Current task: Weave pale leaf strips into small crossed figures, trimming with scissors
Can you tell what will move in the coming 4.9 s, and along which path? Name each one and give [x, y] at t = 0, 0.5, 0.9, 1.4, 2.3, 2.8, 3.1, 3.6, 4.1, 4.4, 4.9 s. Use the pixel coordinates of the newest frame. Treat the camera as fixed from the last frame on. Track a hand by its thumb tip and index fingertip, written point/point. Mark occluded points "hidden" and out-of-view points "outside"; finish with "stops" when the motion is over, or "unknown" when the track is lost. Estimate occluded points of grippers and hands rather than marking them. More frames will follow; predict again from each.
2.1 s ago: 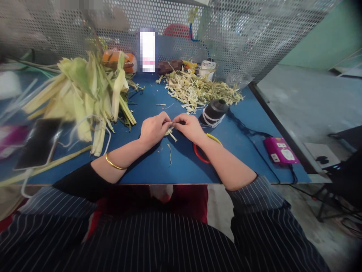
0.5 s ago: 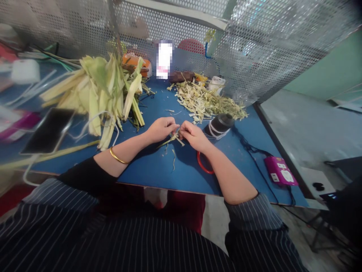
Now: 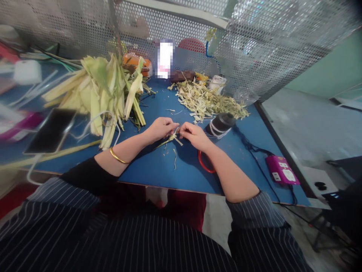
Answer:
small woven leaf-strip figure: [174, 137] [177, 137] [176, 137] [176, 138] [177, 138] [177, 137] [177, 137] [175, 136] [175, 134] [176, 133] [176, 129]
left hand: [179, 125]/[174, 132] [179, 135]/[181, 135] [180, 132]/[180, 134] [181, 131]/[179, 132] [181, 130]/[179, 131] [182, 131]/[179, 131] [181, 132]/[179, 130] [173, 129]/[176, 129] [177, 127]/[177, 129] [178, 127]/[177, 128] [174, 122]/[172, 125]
right hand: [182, 133]/[183, 136] [181, 129]/[182, 132] [181, 133]/[180, 132] [182, 131]/[181, 132] [183, 131]/[183, 134] [182, 133]/[182, 136] [184, 132]/[181, 129] [183, 133]/[178, 134] [178, 131]/[177, 128] [180, 129]/[179, 131] [186, 127]/[183, 129]

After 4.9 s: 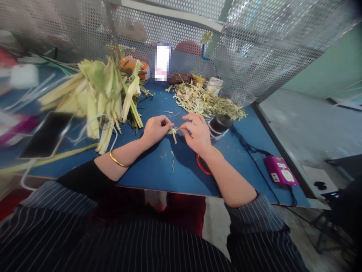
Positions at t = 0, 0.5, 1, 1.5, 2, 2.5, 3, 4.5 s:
small woven leaf-strip figure: [173, 131] [170, 133] [173, 136] [172, 136] [176, 126] [177, 128] [174, 128] [159, 114]
red and yellow scissors: [203, 159] [203, 159] [203, 159] [203, 159] [203, 159] [203, 159] [203, 159] [203, 148]
left hand: [172, 124]/[169, 127] [171, 123]/[168, 126] [178, 125]/[173, 129] [176, 123]/[172, 126] [173, 119]/[171, 125] [179, 127]/[178, 131] [178, 127]/[175, 131] [163, 113]/[160, 118]
right hand: [183, 129]/[180, 131] [179, 131]/[179, 134] [178, 132]/[179, 136] [176, 132]/[178, 136] [185, 124]/[184, 127] [187, 124]/[185, 128] [187, 122]/[187, 117] [206, 155]/[207, 141]

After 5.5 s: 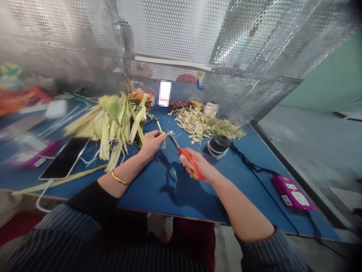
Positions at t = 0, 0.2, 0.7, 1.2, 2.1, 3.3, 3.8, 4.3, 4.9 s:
small woven leaf-strip figure: [163, 135] [164, 135] [164, 135] [165, 134] [176, 138] [174, 138] [172, 133] [161, 122] [163, 124]
red and yellow scissors: [184, 155] [184, 154] [181, 155] [182, 155] [195, 146] [194, 152] [195, 146] [194, 148] [191, 152]
left hand: [167, 134]/[165, 139] [168, 135]/[167, 140] [169, 134]/[167, 140] [170, 133]/[167, 138] [175, 138]/[176, 137] [174, 139]/[175, 138] [170, 134]/[169, 131] [160, 126]/[159, 123] [163, 128]/[162, 126]
right hand: [178, 155]/[179, 157] [178, 155]/[179, 157] [175, 156]/[179, 159] [176, 155]/[180, 156] [190, 145]/[191, 141] [186, 155]/[188, 154] [192, 149]/[190, 146] [188, 154]/[189, 148] [184, 158]/[186, 151]

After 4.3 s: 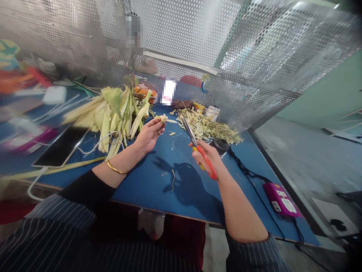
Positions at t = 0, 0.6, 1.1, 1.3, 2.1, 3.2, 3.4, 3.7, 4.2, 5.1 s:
small woven leaf-strip figure: [164, 119] [167, 122] [168, 123] [169, 124] [171, 127] [183, 146] [183, 146] [181, 149] [181, 147] [179, 145]
red and yellow scissors: [197, 147] [193, 152] [193, 153] [193, 152] [188, 156] [191, 168] stops
left hand: [164, 123]/[162, 121] [166, 126]/[165, 123] [167, 127]/[167, 125] [168, 127]/[167, 125] [169, 130]/[168, 127] [182, 145]/[182, 146] [181, 144]/[181, 145] [184, 148]/[180, 154] [184, 150]/[178, 153] [183, 147]/[178, 151]
right hand: [189, 153]/[189, 148] [185, 157]/[186, 150] [184, 155]/[186, 151] [184, 156]/[187, 152] [190, 159]/[191, 151] [188, 148]/[187, 149] [180, 153]/[183, 158] [180, 157]/[185, 163] [184, 155]/[187, 161] [181, 154]/[182, 159]

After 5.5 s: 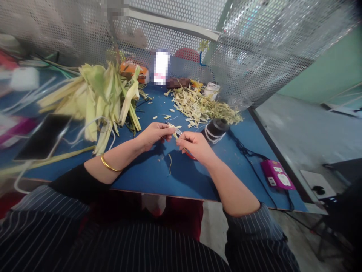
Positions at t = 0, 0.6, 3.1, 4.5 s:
red and yellow scissors: [188, 152] [188, 152] [188, 136] [195, 129]
left hand: [178, 129]/[172, 136] [175, 123]/[172, 133] [204, 92]/[199, 92] [159, 117]/[162, 114]
right hand: [176, 141]/[179, 146] [176, 139]/[179, 143] [176, 144]/[177, 141] [195, 135]/[189, 128]

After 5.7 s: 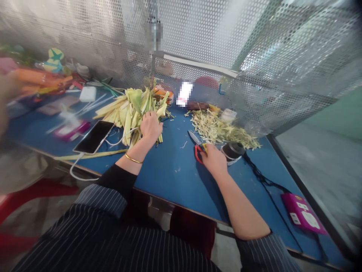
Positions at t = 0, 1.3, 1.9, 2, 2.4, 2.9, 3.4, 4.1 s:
red and yellow scissors: [199, 147] [214, 154] stops
broad pale corn husk: [160, 112] [199, 151] [206, 147] [206, 146] [204, 152] [205, 149] [213, 144] [213, 144]
narrow pale corn husk piece: hidden hidden hidden hidden [196, 147] [193, 143] [186, 135] [184, 134]
left hand: [161, 122]/[157, 116] [198, 148]/[199, 151] [201, 158]/[200, 149] [201, 156]/[201, 153] [197, 146]/[197, 149] [199, 150]/[198, 150] [192, 139]/[188, 143] [191, 137]/[189, 134]
right hand: [204, 152]/[206, 146] [206, 145]/[205, 149] [208, 144]/[207, 149] [207, 145]/[207, 150] [211, 144]/[210, 147] [212, 143]/[210, 146] [210, 144]/[206, 145] [209, 145]/[208, 144]

